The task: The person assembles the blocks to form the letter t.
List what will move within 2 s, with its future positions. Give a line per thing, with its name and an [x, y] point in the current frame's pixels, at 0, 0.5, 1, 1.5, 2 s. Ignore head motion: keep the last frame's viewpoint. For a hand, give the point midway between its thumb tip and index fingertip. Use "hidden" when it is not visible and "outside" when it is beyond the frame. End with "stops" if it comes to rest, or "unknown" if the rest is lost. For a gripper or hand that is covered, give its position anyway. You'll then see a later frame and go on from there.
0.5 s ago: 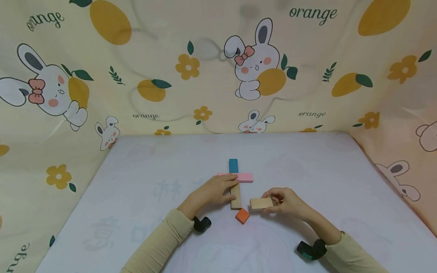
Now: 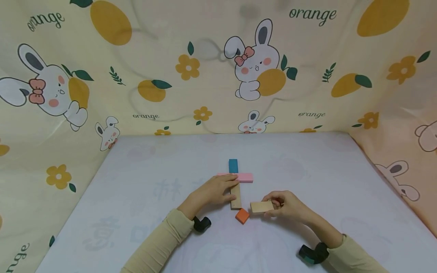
natural wooden rectangular block: [262, 207] [263, 212] [263, 215] stops
right hand: [270, 210] [271, 214] [270, 217] stops

